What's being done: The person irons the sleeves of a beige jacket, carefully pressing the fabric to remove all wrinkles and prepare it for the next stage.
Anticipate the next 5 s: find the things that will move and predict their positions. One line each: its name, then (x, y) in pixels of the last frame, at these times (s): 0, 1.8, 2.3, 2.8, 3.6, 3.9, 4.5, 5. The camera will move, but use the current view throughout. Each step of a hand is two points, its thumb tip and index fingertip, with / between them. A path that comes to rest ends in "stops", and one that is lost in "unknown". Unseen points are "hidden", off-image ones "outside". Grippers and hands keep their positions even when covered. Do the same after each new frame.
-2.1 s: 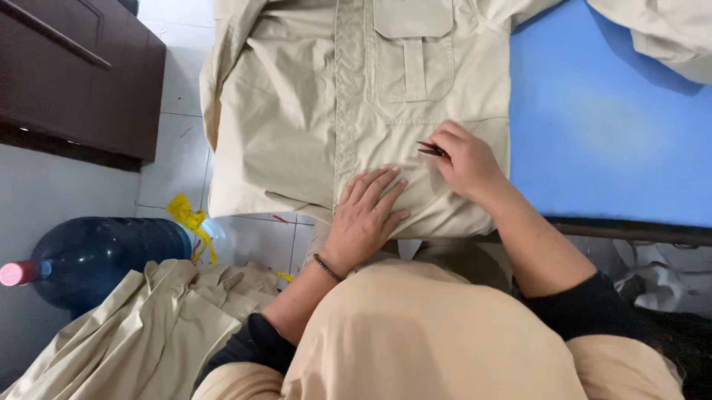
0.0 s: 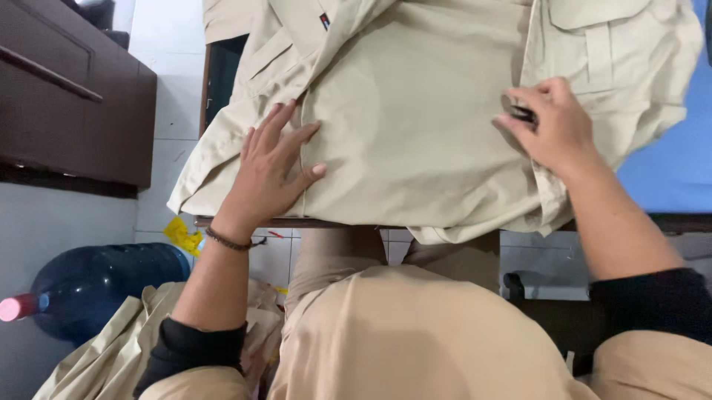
beige jacket: (417, 117) (554, 105) (476, 72) (479, 64) (487, 44) (504, 32) (460, 81) (453, 98)
black and red thread snips: (522, 113) (547, 166) (480, 144) (303, 65) outside outside (372, 179) (620, 53)
yellow-black speckled foam pad: hidden (310, 155) (310, 155) (310, 155) (292, 113) (238, 72) outside outside
right hand: (507, 113)/(518, 90) (530, 160)/(535, 147) (470, 133)/(481, 114) (309, 73)/outside outside outside (345, 187)/(338, 156) (603, 47)/(604, 57)

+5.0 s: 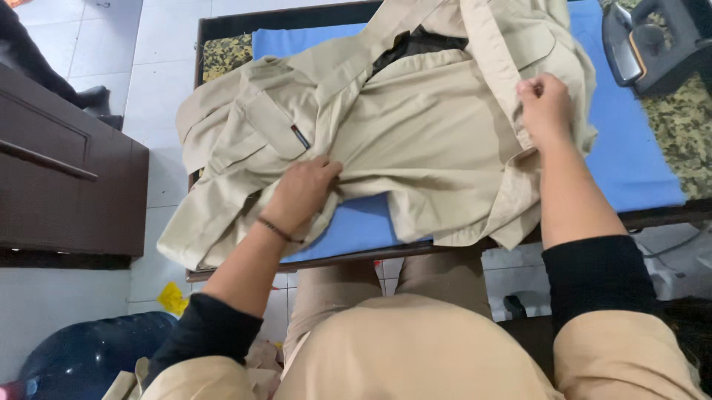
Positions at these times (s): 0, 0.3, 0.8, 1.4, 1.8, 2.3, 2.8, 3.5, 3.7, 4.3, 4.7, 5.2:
beige jacket: (406, 139) (392, 158) (401, 167) (383, 183) (382, 196) (382, 209) (387, 210) (386, 211) (386, 210) (391, 209) stops
black and red thread snips: (536, 88) (599, 123) (604, 148) (569, 105) (491, 167) (468, 184) (471, 183) (458, 174) (459, 175) (465, 186) (465, 193) (470, 187)
left hand: (321, 182)/(329, 179) (296, 226)/(298, 219) (451, 53)/outside (412, 163)/(395, 162) (403, 159)/(406, 159) (410, 156)/(406, 155) (399, 153)/(401, 154) (404, 156)/(407, 154) (405, 157)/(407, 154) (412, 161)/(412, 156) (416, 166)/(411, 155) (414, 169)/(407, 160)
right hand: (522, 85)/(525, 92) (569, 116)/(574, 128) (574, 139)/(572, 142) (546, 99)/(559, 106) (469, 149)/(461, 141) (439, 171)/(442, 180) (459, 177)/(469, 160) (447, 170)/(455, 163) (448, 170)/(455, 164) (438, 172)/(449, 162) (454, 169)/(453, 167) (451, 177)/(451, 182)

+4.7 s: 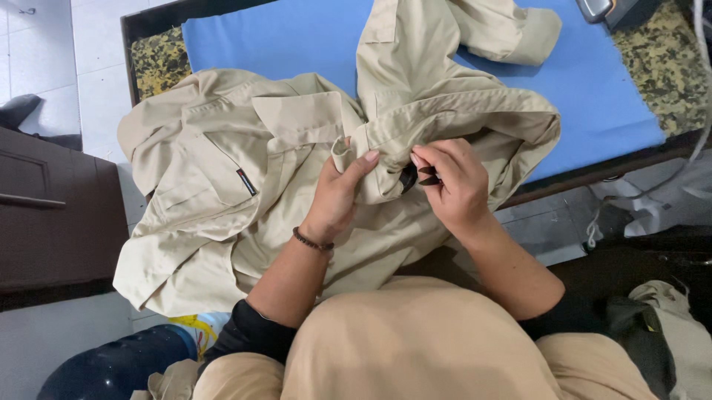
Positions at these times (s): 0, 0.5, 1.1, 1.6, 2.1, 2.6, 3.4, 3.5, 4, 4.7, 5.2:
beige jacket: (362, 200) (361, 201) (364, 202) (366, 202) (369, 202) (368, 203) (317, 184) (314, 184) (315, 181) stops
left hand: (377, 151)/(372, 138) (377, 154)/(369, 144) (380, 147)/(375, 139) (377, 150)/(373, 140) (379, 152)/(373, 140) (381, 155)/(374, 141) (390, 168)/(389, 156) (388, 165)/(383, 146) (388, 167)/(383, 147) (393, 171)/(390, 150) (395, 169)/(391, 147)
right hand: (414, 151)/(413, 149) (413, 159)/(414, 165) (414, 167)/(424, 145) (416, 164)/(429, 146) (420, 166)/(425, 147) (419, 163)/(422, 151) (408, 159)/(415, 143) (408, 159)/(415, 143) (406, 162)/(413, 147) (406, 161)/(411, 149) (408, 155)/(412, 148)

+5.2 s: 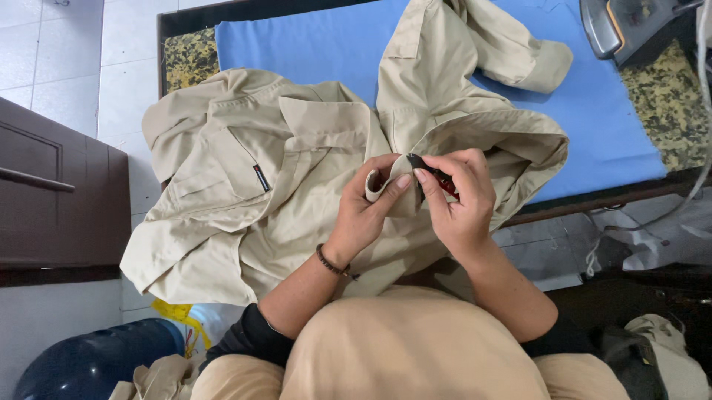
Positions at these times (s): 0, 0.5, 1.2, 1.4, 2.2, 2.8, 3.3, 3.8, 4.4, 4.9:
beige jacket: (332, 178) (333, 176) (370, 198) (334, 180) (325, 192) (352, 172) (366, 155) (371, 152) (372, 153) (374, 180)
black and red thread snips: (435, 176) (465, 150) (440, 177) (475, 190) hidden hidden hidden hidden (452, 173) hidden
left hand: (408, 176)/(406, 156) (402, 172)/(405, 158) (378, 156)/(381, 148) (418, 185)/(411, 170) (263, 210)/(259, 199) (255, 211)/(253, 206) (118, 77)/(123, 87) (331, 112)/(327, 91) (323, 191)/(316, 176) (342, 190)/(336, 182)
right hand: (422, 164)/(427, 157) (440, 138)/(433, 146) (422, 176)/(418, 181) (448, 176)/(445, 179) (624, 183)/(631, 198) outside unknown

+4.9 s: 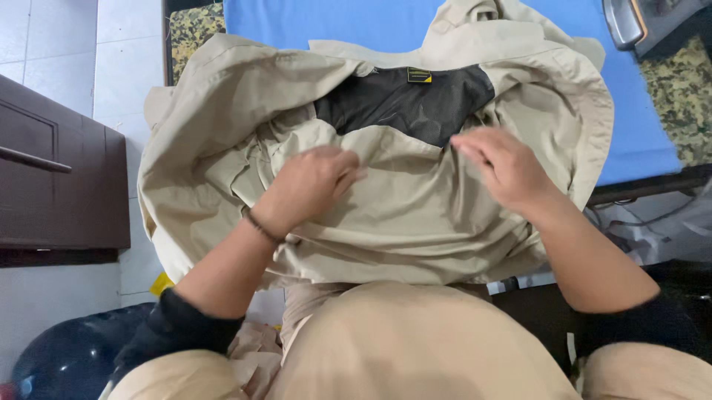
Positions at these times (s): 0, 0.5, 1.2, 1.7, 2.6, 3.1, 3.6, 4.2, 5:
beige jacket: (389, 167) (393, 152) (393, 158) (383, 156) (377, 153) (376, 155) (366, 161) (390, 143) (383, 155)
black and red thread snips: hidden hidden (466, 189) (406, 145) (416, 132) (424, 111) (486, 104) (498, 113) (512, 124)
left hand: (356, 175)/(351, 167) (371, 144)/(350, 86) (392, 150)/(382, 145) (375, 140)/(372, 139) (368, 143)/(366, 145) (264, 304)/(258, 320) (284, 263)/(285, 264) (246, 239)/(252, 227) (283, 226)/(263, 207)
right hand: (466, 153)/(455, 142) (469, 99)/(452, 77) (462, 171)/(443, 156) (406, 149)/(402, 128) (402, 131)/(412, 126) (404, 112)/(408, 110) (459, 93)/(461, 113) (459, 55)/(454, 50) (506, 116)/(506, 112)

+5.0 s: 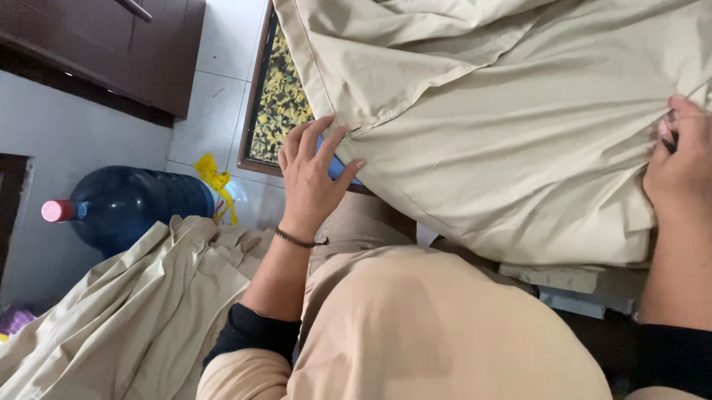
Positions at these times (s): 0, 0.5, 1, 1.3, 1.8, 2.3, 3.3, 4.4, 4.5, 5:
beige jacket: (501, 122) (496, 124) (497, 123) (522, 133) (555, 128) (509, 106) (515, 112) (637, 121) (633, 123) (601, 168)
black and red thread snips: (670, 141) (670, 146) (674, 144) (666, 137) (676, 141) (676, 143) (668, 147) (568, 158) (562, 161) hidden
left hand: (363, 160)/(352, 131) (312, 203)/(316, 208) (405, 178)/(408, 165) (399, 149)/(404, 147) (535, 194)/(534, 194) (356, 227)/(351, 228) (338, 49)/(343, 48) (476, 109)/(486, 69) (466, 104)/(473, 65) (460, 83)/(465, 70)
right hand: (669, 129)/(671, 124) (664, 130)/(666, 110) (667, 128)/(668, 119) (667, 131)/(670, 104) (676, 127)/(677, 109) (671, 125)/(672, 130) (665, 132)/(671, 136) (543, 142)/(556, 107) (547, 143)/(557, 110) (679, 151)/(695, 122)

